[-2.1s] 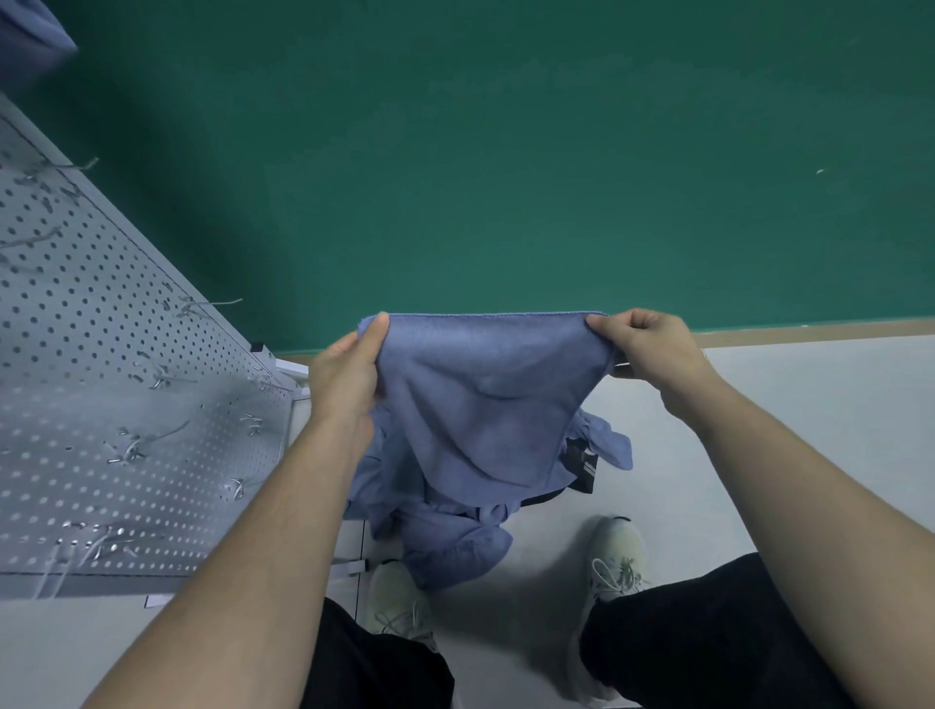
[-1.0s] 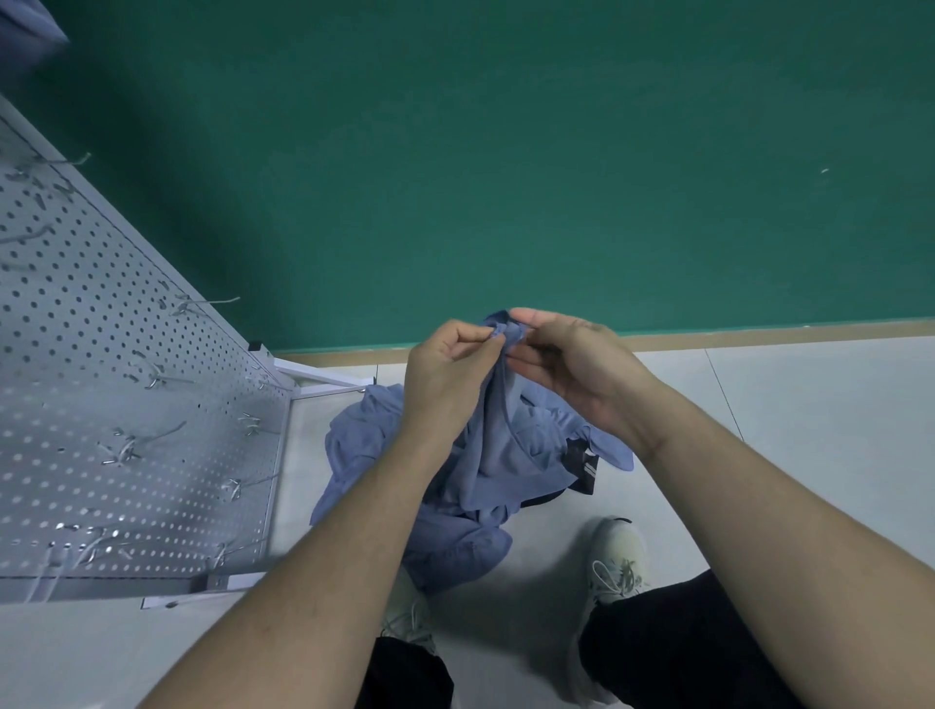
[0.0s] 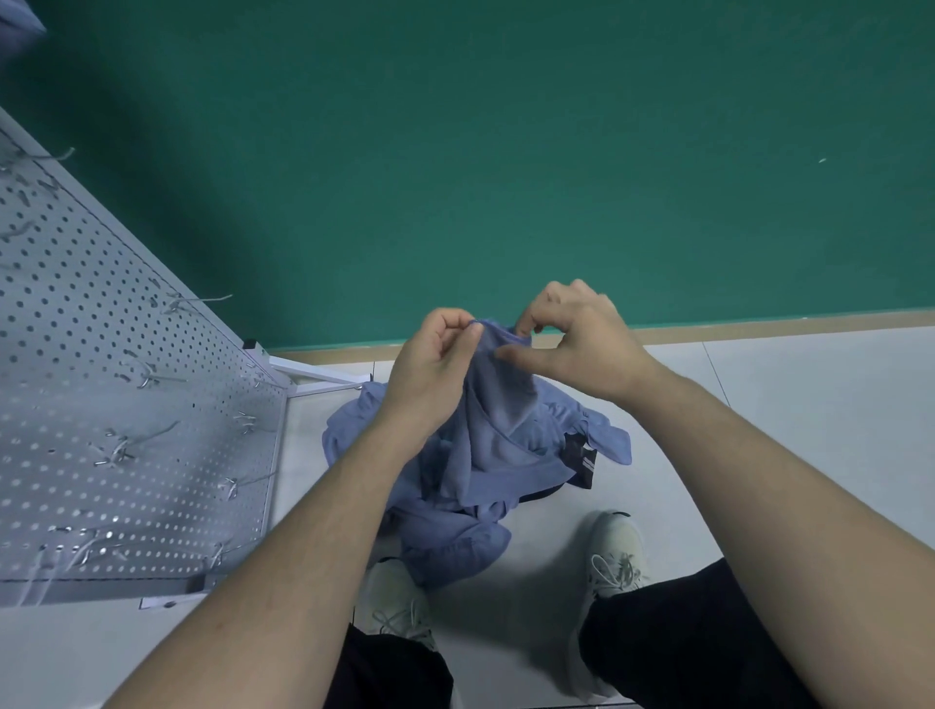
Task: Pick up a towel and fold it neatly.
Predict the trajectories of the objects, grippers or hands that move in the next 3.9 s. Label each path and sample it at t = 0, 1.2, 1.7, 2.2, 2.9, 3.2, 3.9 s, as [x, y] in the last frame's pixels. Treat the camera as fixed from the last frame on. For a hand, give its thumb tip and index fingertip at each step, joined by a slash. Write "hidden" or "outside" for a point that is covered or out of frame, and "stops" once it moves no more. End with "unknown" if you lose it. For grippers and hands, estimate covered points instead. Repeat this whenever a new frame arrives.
blue towel: [494, 409] [584, 261] [654, 235] [553, 296] [456, 340] [443, 362] [486, 372]
left hand: [475, 327]/[479, 330] [397, 81]/[408, 81] outside [386, 213]/[451, 177] [408, 289]/[404, 259] [391, 304]/[414, 300] [480, 325]/[474, 354]
right hand: [494, 349]/[517, 345] [665, 47]/outside outside outside [523, 393]/[504, 349] [519, 384]/[524, 400] [526, 442]/[514, 419]

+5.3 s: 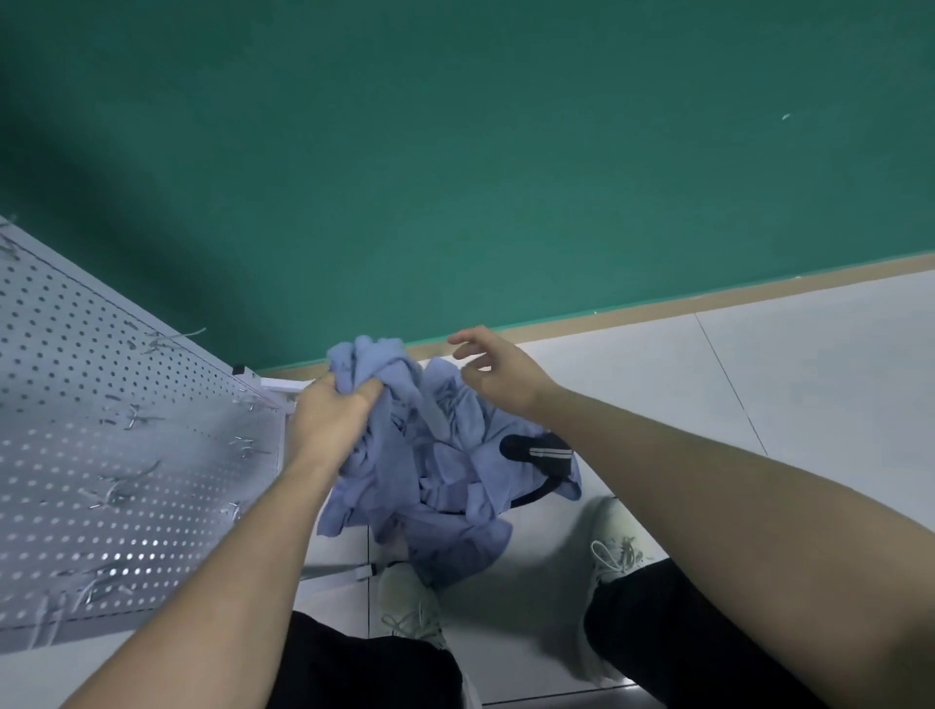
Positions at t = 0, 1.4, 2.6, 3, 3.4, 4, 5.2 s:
blue towel: [383, 417] [383, 395] [424, 529] [467, 523] [395, 500] [421, 541] [492, 667]

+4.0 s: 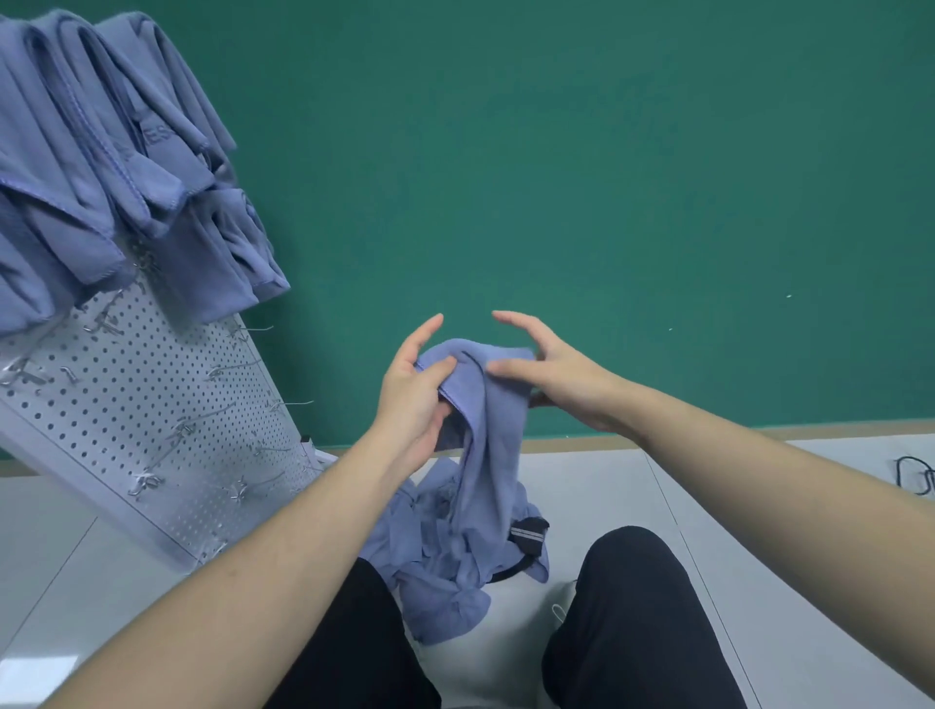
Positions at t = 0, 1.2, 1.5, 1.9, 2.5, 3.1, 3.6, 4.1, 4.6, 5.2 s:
blue towel: [486, 431] [501, 471] [515, 461] [503, 462] [502, 478] [496, 453] [493, 448] [495, 473] [472, 449] [441, 434]
left hand: [454, 361]/[446, 318] [466, 394]/[476, 366] [451, 402]/[469, 365] [458, 409]/[459, 367] [456, 391]/[463, 397] [440, 335]/[442, 352] [462, 383]/[440, 395] [476, 377]/[460, 387] [459, 359]/[466, 359] [375, 351]/[390, 352]
right hand: [488, 367]/[487, 317] [549, 372]/[522, 353] [543, 381]/[524, 359] [536, 386]/[522, 353] [531, 388]/[548, 401] [502, 341]/[503, 371] [506, 361]/[528, 369] [486, 380]/[508, 380] [495, 382]/[469, 355] [429, 434]/[447, 425]

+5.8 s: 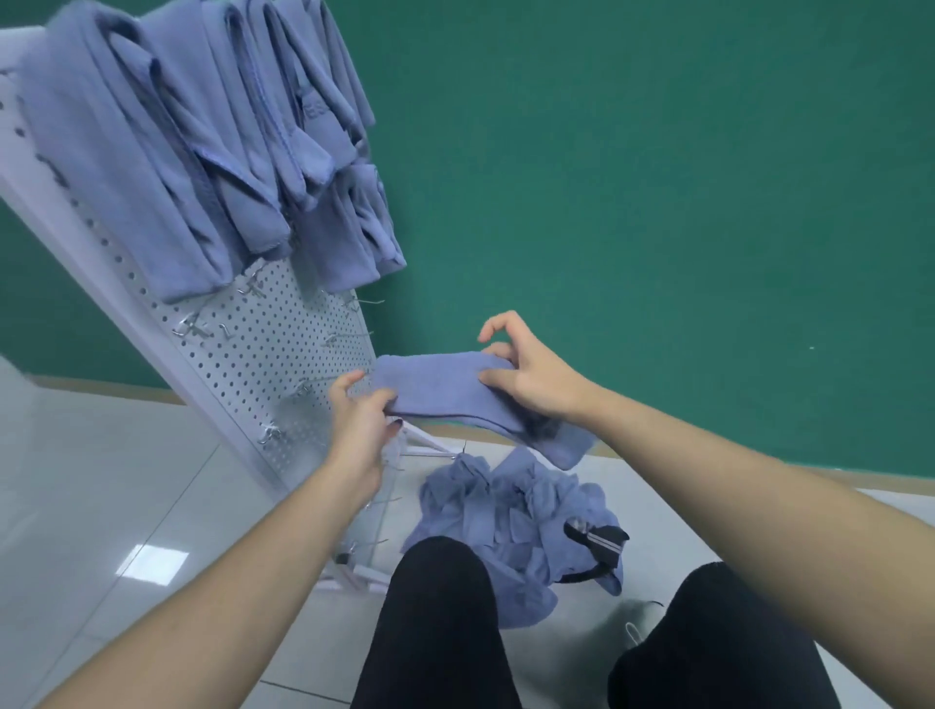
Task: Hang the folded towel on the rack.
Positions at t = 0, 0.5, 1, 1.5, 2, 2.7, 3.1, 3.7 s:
blue towel: [465, 392] [387, 343] [324, 292] [327, 261] [300, 274] [314, 286] [306, 280] [311, 290]
left hand: [390, 393]/[372, 372] [374, 323]/[368, 331] [303, 274]/[332, 276] [306, 228]/[322, 246] [265, 271]/[280, 266] [282, 284]/[276, 279] [310, 301]/[292, 303] [343, 356]/[315, 361]
right hand: [486, 374]/[484, 345] [382, 324]/[386, 301] [355, 297]/[342, 257] [355, 251]/[327, 214] [297, 226]/[293, 235] [305, 240]/[300, 262] [309, 297]/[318, 297] [370, 335]/[387, 304]

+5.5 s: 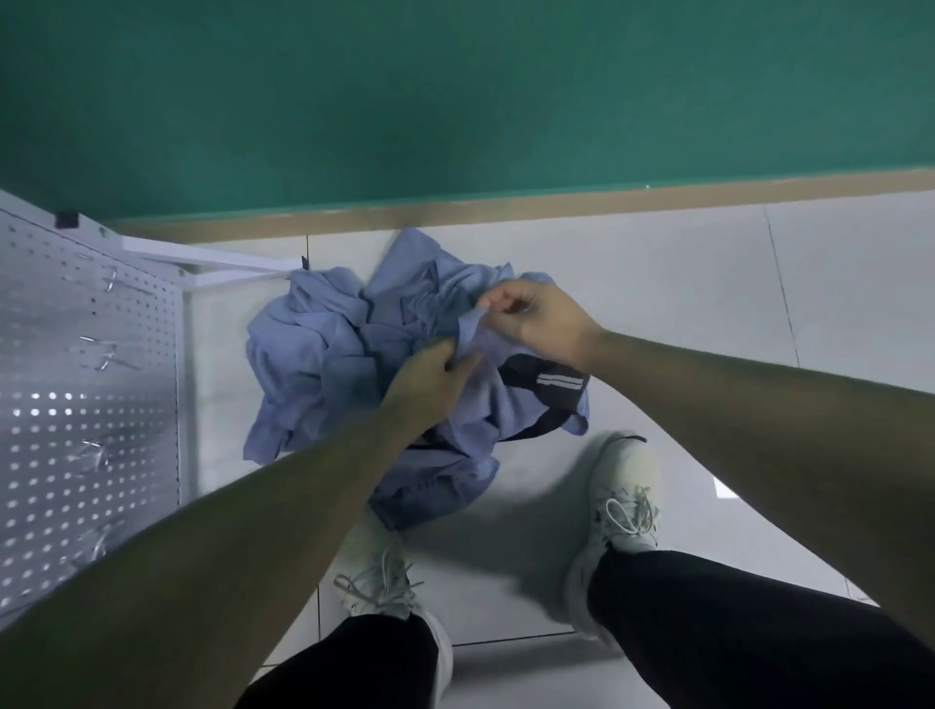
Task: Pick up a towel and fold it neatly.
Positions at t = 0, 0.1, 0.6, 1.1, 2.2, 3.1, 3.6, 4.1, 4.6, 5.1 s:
blue towel: [475, 373] [475, 349] [460, 329] [402, 319] [513, 417] [514, 371] [519, 366] [558, 438] hidden hidden
left hand: [475, 355]/[466, 376] [462, 319]/[461, 327] [392, 192]/[413, 192] [122, 54]/[159, 12] [323, 360]/[310, 393] [301, 376]/[327, 364] [206, 296]/[208, 304] [381, 183]/[416, 185] unknown
right hand: [481, 325]/[471, 316] [494, 290]/[491, 283] [506, 406]/[504, 369] [524, 228]/[518, 259] [723, 114]/[771, 152] outside [842, 38]/[862, 85] [601, 101]/[674, 126] unknown

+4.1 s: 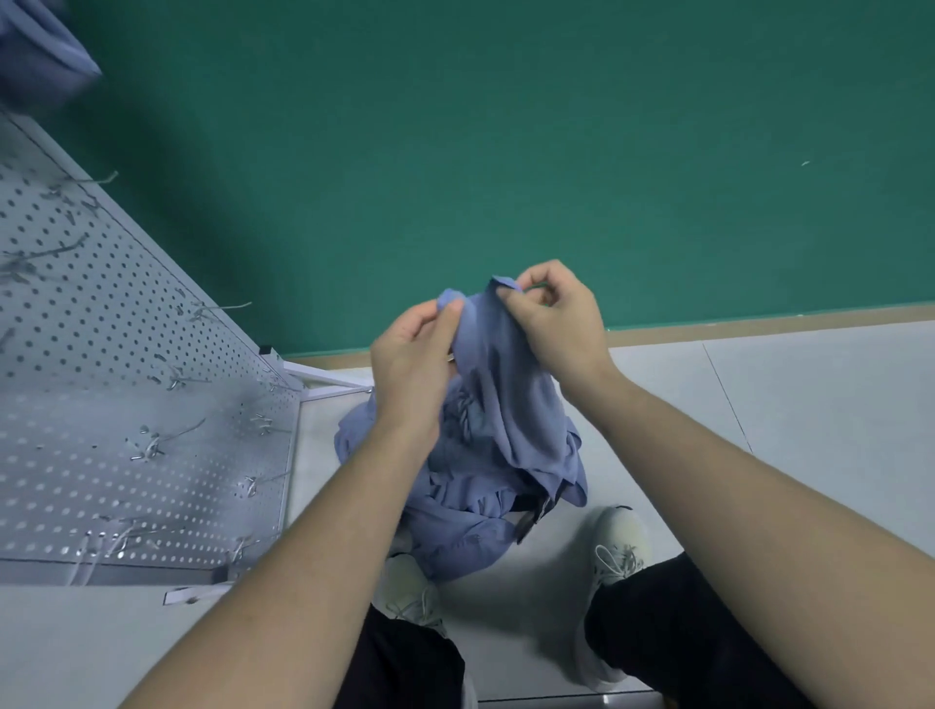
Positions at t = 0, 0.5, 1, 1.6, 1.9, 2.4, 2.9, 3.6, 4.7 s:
blue towel: [504, 380] [513, 369] [525, 356] [451, 318] [430, 281] [391, 261] [491, 334] [623, 404] [517, 452]
left hand: [454, 307]/[462, 308] [465, 218]/[484, 222] [492, 79]/[503, 74] outside outside unknown
right hand: [506, 290]/[519, 294] [481, 221]/[492, 229] [528, 107]/[442, 86] [500, 79]/outside [548, 115]/[646, 91] outside outside outside/[532, 115] [673, 282]/[586, 313]

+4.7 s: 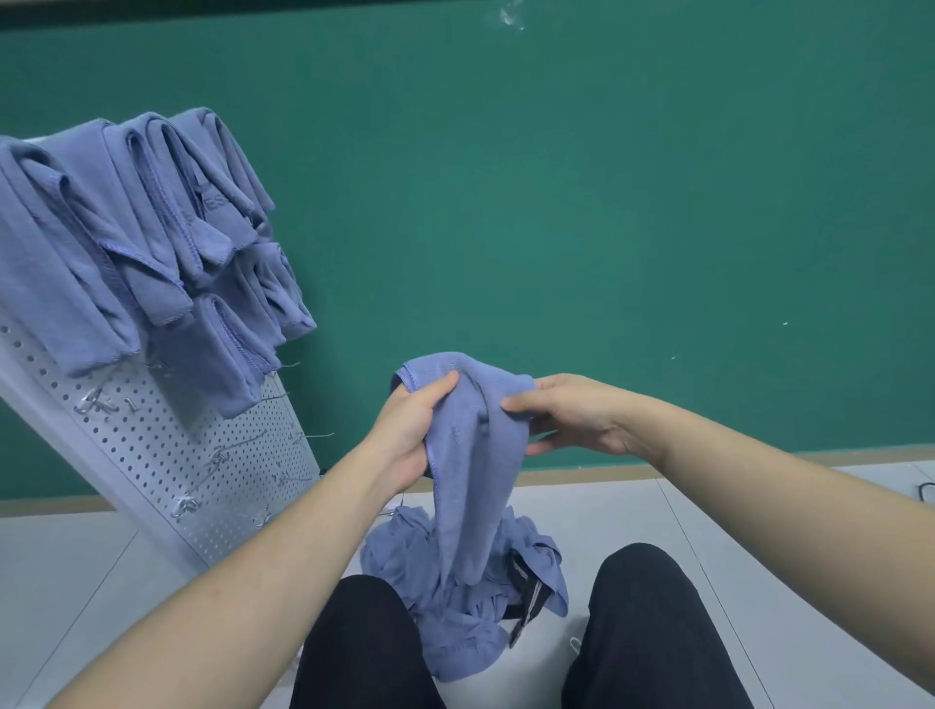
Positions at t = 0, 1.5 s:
blue towel: [475, 446] [496, 484]
left hand: [456, 378]/[465, 371] [446, 387]/[452, 392]
right hand: [502, 406]/[491, 414] [526, 375]/[510, 372]

